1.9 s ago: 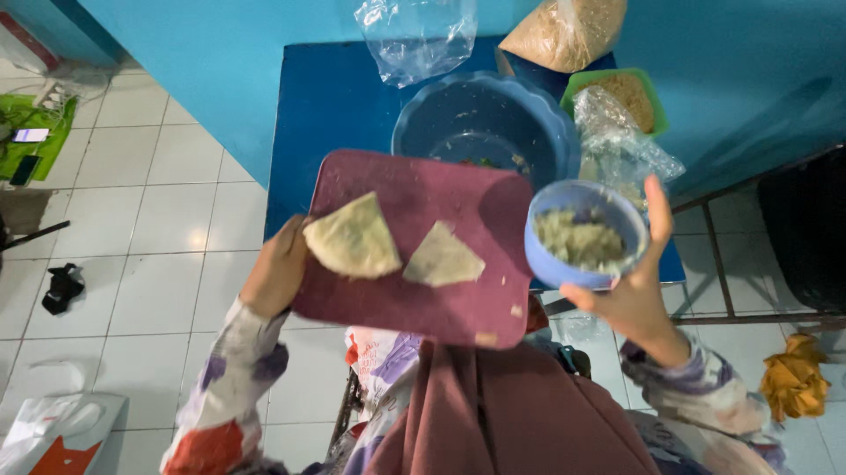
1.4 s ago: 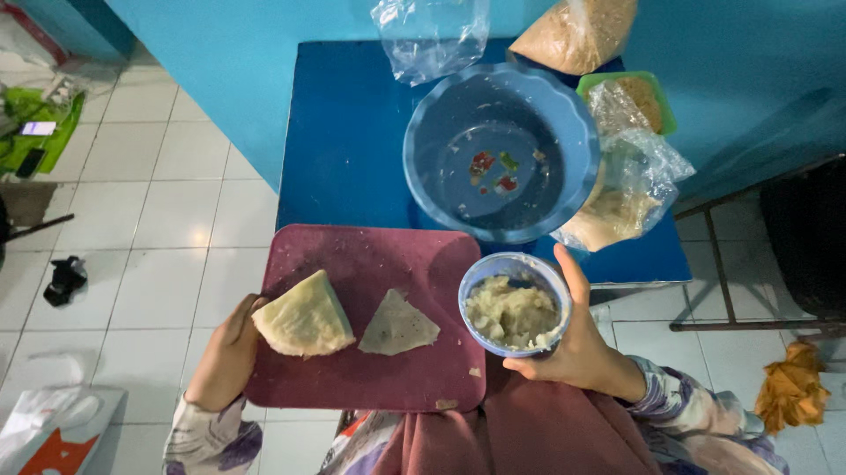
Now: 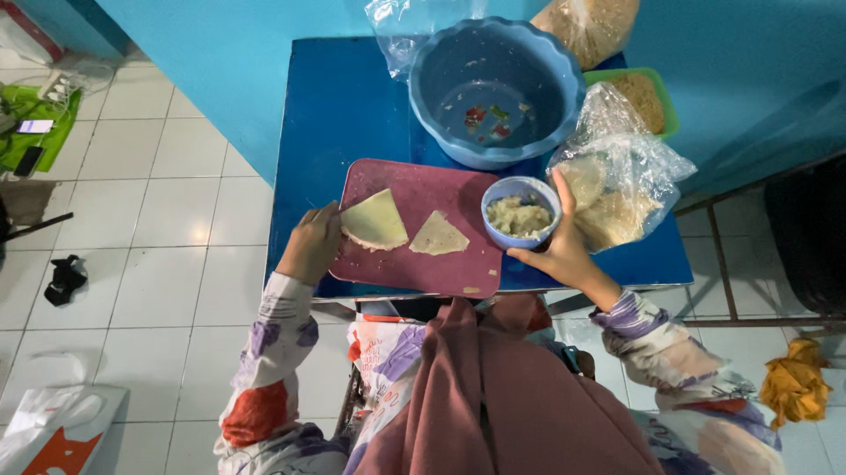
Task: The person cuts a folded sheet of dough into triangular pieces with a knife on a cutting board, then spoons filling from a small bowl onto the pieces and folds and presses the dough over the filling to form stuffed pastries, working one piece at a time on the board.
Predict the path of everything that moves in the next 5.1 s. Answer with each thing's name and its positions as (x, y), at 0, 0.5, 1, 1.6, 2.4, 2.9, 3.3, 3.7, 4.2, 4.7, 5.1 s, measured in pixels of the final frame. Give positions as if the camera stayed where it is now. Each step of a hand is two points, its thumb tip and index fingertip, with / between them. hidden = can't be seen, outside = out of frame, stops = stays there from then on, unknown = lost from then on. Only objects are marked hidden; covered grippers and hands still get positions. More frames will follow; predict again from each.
small blue bowl of paste: (521, 212) (527, 199) (540, 181) (534, 183) (534, 183) (534, 183) (534, 183) (534, 183) (534, 183) (534, 183) (545, 182)
clear plastic bag of dough sheets: (619, 178) (619, 178) (619, 178) (619, 178) (681, 182) (367, 93) (343, 94) stops
green container of crumb filling: (634, 102) (634, 102) (634, 102) (634, 102) (634, 102) (634, 102) (634, 102) (634, 102) (624, 108) (628, 167) (627, 183)
left hand: (337, 216)/(333, 197) (418, 273)/(422, 258) (442, 260)/(445, 243) (440, 256)/(442, 243) (442, 261)/(446, 241) (448, 261)/(453, 245) (444, 267)/(450, 247) (439, 263)/(444, 244) (451, 261)/(444, 248) (511, 249)/(489, 198) (553, 223)/(513, 149)
right hand: (509, 253)/(559, 172) (505, 238)/(575, 170) (520, 215)/(585, 169) (540, 192)/(534, 179) (741, 161)/(732, 143) (433, 18)/(420, 25) (395, 63)/(406, 23) (620, 134)/(619, 125) (613, 148)/(621, 146) (626, 215)/(626, 207) (614, 233)/(618, 223)

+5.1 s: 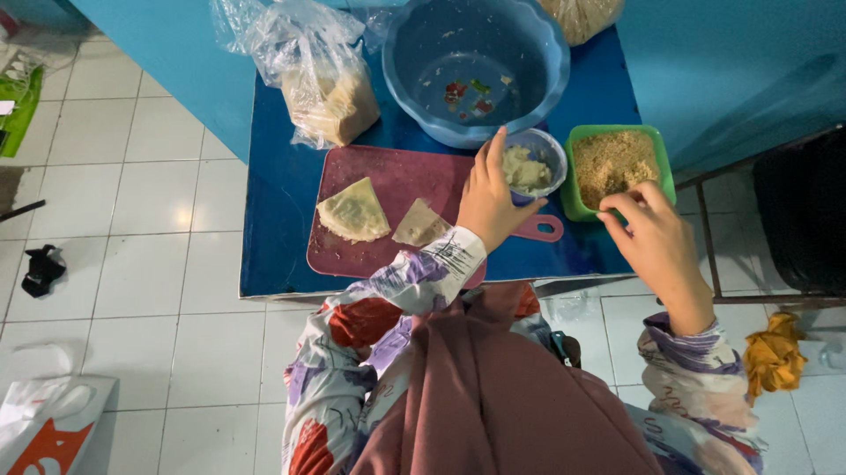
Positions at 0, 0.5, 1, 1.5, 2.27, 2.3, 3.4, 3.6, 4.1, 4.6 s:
small blue bowl of paste: (531, 166) (427, 174) (275, 159) stops
green container of crumb filling: (616, 168) (608, 159) (612, 161) (612, 161) (612, 161) (612, 161) (608, 159) (608, 158) (589, 157) (588, 158)
left hand: (541, 207)/(500, 131) (447, 216)/(379, 150) (316, 177)/(225, 146) (415, 254)/(412, 234) (429, 252)/(423, 237) (426, 251)/(421, 236) (432, 244)/(429, 231) (433, 246)/(429, 231) (434, 245)/(431, 230) (435, 244)/(434, 226)
right hand: (602, 217)/(606, 206) (588, 202)/(596, 193) (535, 215)/(533, 193) (439, 197)/(430, 189) (449, 233)/(428, 209) (447, 236)/(424, 212) (571, 200)/(572, 187) (573, 193)/(577, 190) (544, 188)/(551, 189) (576, 158)/(580, 144)

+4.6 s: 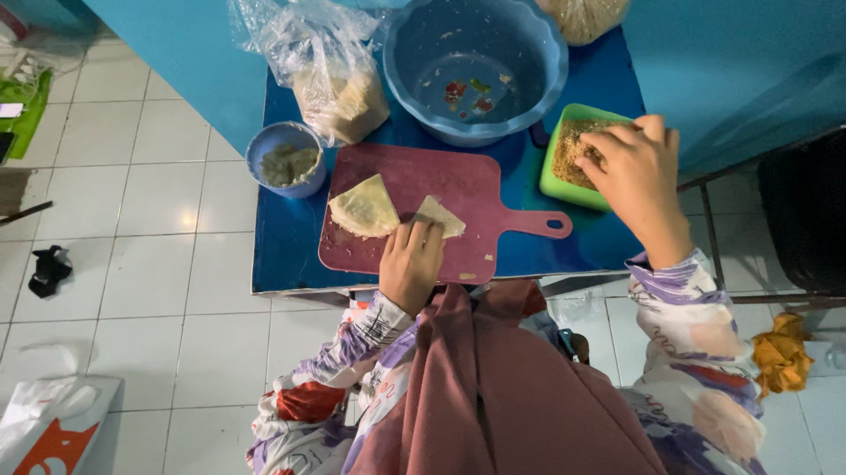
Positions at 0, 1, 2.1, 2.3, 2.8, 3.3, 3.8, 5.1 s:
left hand: (441, 243)/(440, 226) (409, 248)/(406, 234) (434, 233)/(425, 222) (431, 237)/(428, 225) (433, 234)/(428, 224) (428, 243)/(424, 236) (428, 228)/(423, 229) (421, 232)/(424, 199)
right hand: (581, 157)/(586, 144) (431, 233)/(427, 225) (456, 231)/(466, 221) (455, 234)/(464, 226) (445, 231)/(448, 210) (455, 246)/(438, 233) (440, 226)/(438, 219) (439, 215)/(438, 202)

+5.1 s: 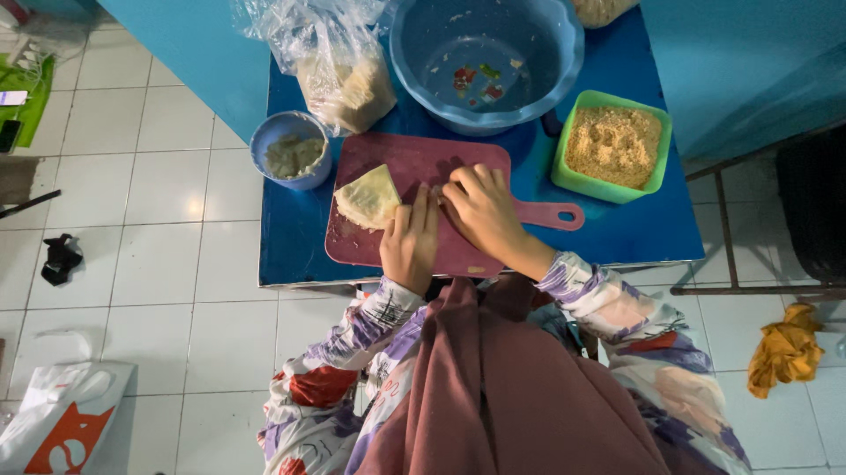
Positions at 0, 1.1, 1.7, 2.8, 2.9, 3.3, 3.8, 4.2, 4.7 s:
small blue bowl of paste: (291, 150) (291, 150) (291, 150) (291, 150) (291, 150) (291, 150) (296, 145) (303, 146) (318, 141)
thin triangular dough piece: (439, 201) hidden (475, 88) stops
left hand: (428, 222)/(431, 189) (390, 224)/(381, 203) (379, 217)/(378, 204) (468, 193)/(457, 181) (481, 209)/(474, 206) (478, 222)/(479, 211) (345, 171)/(274, 124) (347, 168)/(255, 131) (347, 168)/(291, 122)
right hand: (447, 205)/(446, 192) (462, 127)/(462, 118) (413, 211)/(399, 198) (559, 160)/(566, 157) (596, 141)/(603, 127) (579, 135)/(584, 117) (465, 185)/(453, 161) (364, 180)/(323, 156) (360, 175)/(331, 149)

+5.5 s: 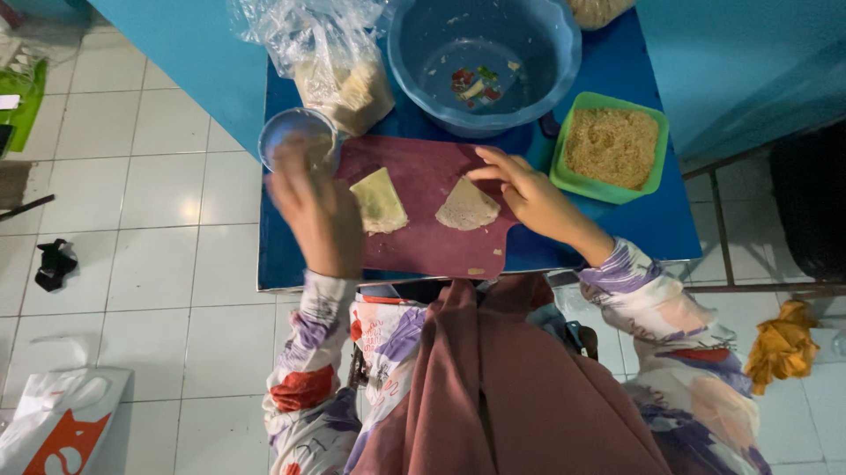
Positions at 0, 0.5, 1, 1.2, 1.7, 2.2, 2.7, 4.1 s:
left hand: (348, 191)/(319, 157) (457, 246)/(470, 214) (460, 244)/(471, 216) (461, 243)/(470, 217) (460, 245)/(472, 218) (456, 244)/(471, 214) (456, 244)/(471, 214) (396, 213)/(378, 185)
right hand: (505, 188)/(475, 145) (499, 196)/(474, 164) (481, 209)/(451, 182) (485, 210)/(451, 182) (485, 210)/(453, 182) (549, 162)/(532, 127) (495, 201)/(472, 158) (408, 203)/(380, 179)

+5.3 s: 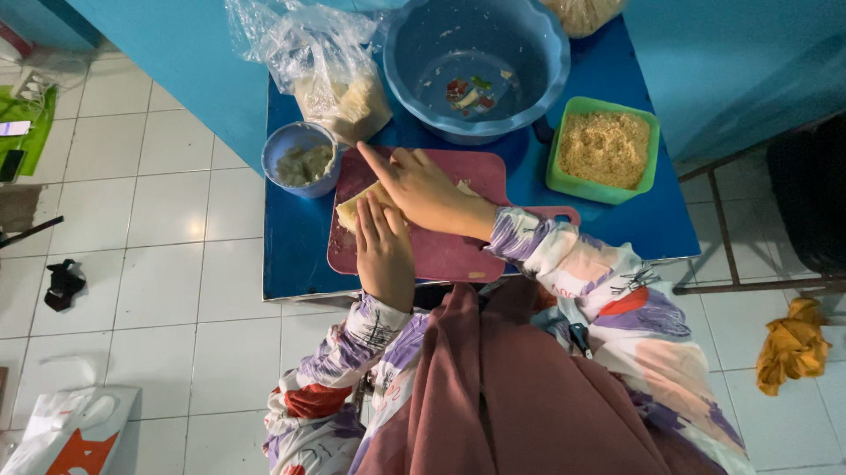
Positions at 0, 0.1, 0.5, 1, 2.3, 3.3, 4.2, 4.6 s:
left hand: (401, 220)/(383, 207) (401, 221)/(382, 209) (407, 226)/(378, 203) (445, 226)/(434, 221) (462, 229)/(439, 221) (456, 220)/(452, 209) (462, 226)/(451, 211) (461, 226)/(451, 217)
right hand: (381, 192)/(367, 145) (382, 190)/(364, 147) (462, 200)/(458, 177) (570, 152)/(572, 147) (465, 226)/(463, 215) (481, 216)/(481, 206) (480, 218)/(479, 204) (472, 230)/(470, 218)

